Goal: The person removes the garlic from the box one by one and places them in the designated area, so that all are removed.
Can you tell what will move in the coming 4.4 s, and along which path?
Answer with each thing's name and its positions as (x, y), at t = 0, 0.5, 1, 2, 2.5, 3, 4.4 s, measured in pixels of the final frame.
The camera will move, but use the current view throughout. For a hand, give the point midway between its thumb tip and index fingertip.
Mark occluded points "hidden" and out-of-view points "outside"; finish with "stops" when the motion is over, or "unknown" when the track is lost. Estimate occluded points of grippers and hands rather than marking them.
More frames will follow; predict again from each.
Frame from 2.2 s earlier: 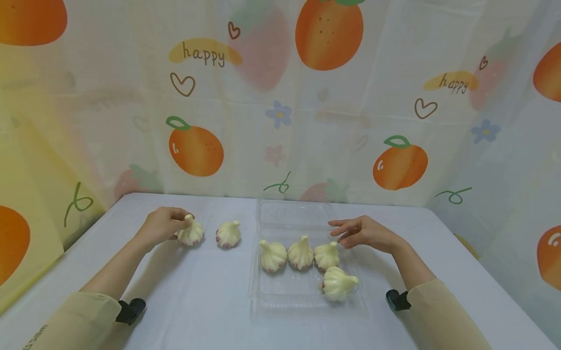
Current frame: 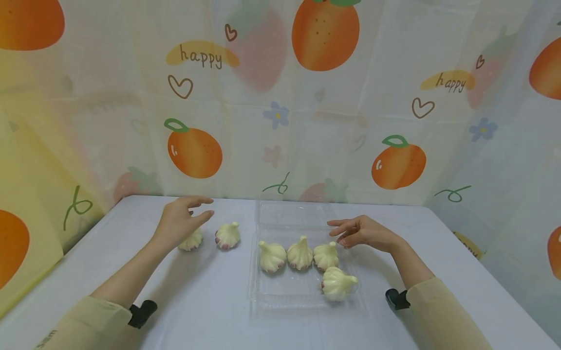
left hand: (208, 208) (239, 216) (274, 243) (331, 272) (344, 276) (337, 281) (337, 279)

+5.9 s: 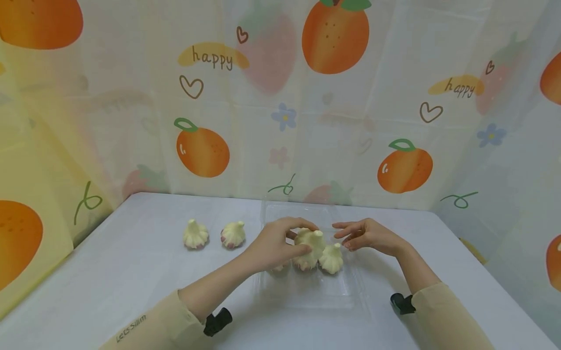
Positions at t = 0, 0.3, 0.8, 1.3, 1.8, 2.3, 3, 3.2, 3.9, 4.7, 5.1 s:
white garlic bulb: (310, 244) (292, 232) (259, 220) (224, 201) (193, 196) (175, 203) (166, 223) (165, 226) stops
left hand: (309, 240) (292, 229) (256, 215) (220, 195) (189, 188) (171, 196) (163, 217) (162, 220) (164, 222) (165, 220) (164, 210)

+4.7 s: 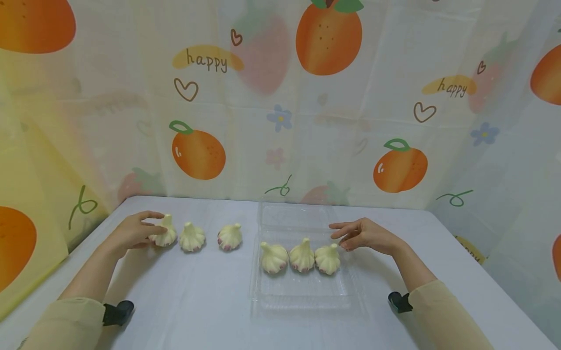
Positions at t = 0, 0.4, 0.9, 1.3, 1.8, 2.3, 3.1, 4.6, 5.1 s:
left hand: (161, 223) (160, 213) (156, 194) (173, 190) (217, 199) (248, 217) (267, 235) (263, 246) (266, 242)

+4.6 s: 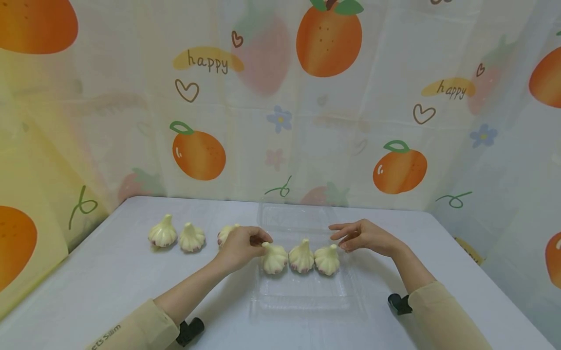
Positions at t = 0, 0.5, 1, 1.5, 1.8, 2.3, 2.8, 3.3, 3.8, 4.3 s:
white garlic bulb: (274, 259) (275, 256) (275, 251) (271, 247) (264, 244) (249, 241) (233, 243) (223, 252) (219, 265) (219, 268)
left hand: (263, 246) (266, 242) (266, 236) (261, 231) (255, 229) (241, 225) (228, 228) (220, 236) (219, 250) (219, 253)

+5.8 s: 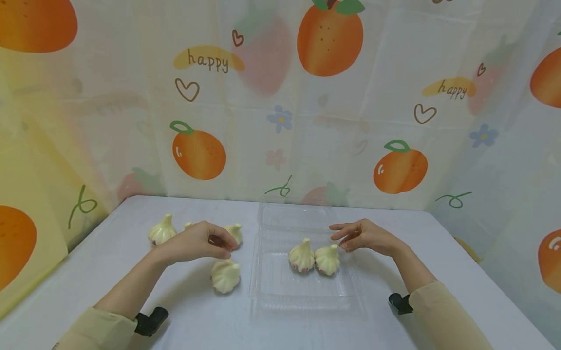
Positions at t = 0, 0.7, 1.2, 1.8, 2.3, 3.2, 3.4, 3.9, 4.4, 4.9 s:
left hand: (228, 252) (260, 241) (290, 243) (302, 237) (303, 243) (299, 254) stops

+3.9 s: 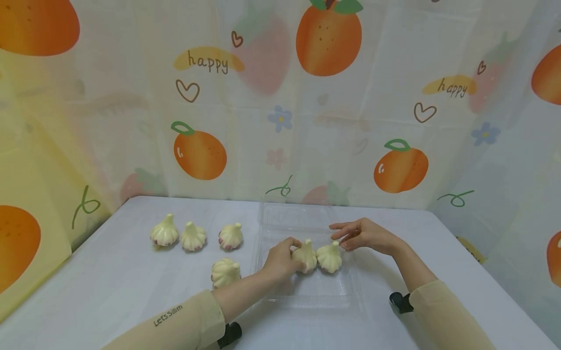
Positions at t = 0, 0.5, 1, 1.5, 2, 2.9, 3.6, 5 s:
white garlic bulb: (304, 257) (305, 256) (305, 256) (305, 256) (306, 259) (306, 249) (303, 235) (238, 208)
left hand: (297, 255) (295, 256) (296, 256) (298, 256) (304, 259) (304, 251) (301, 234) (235, 209)

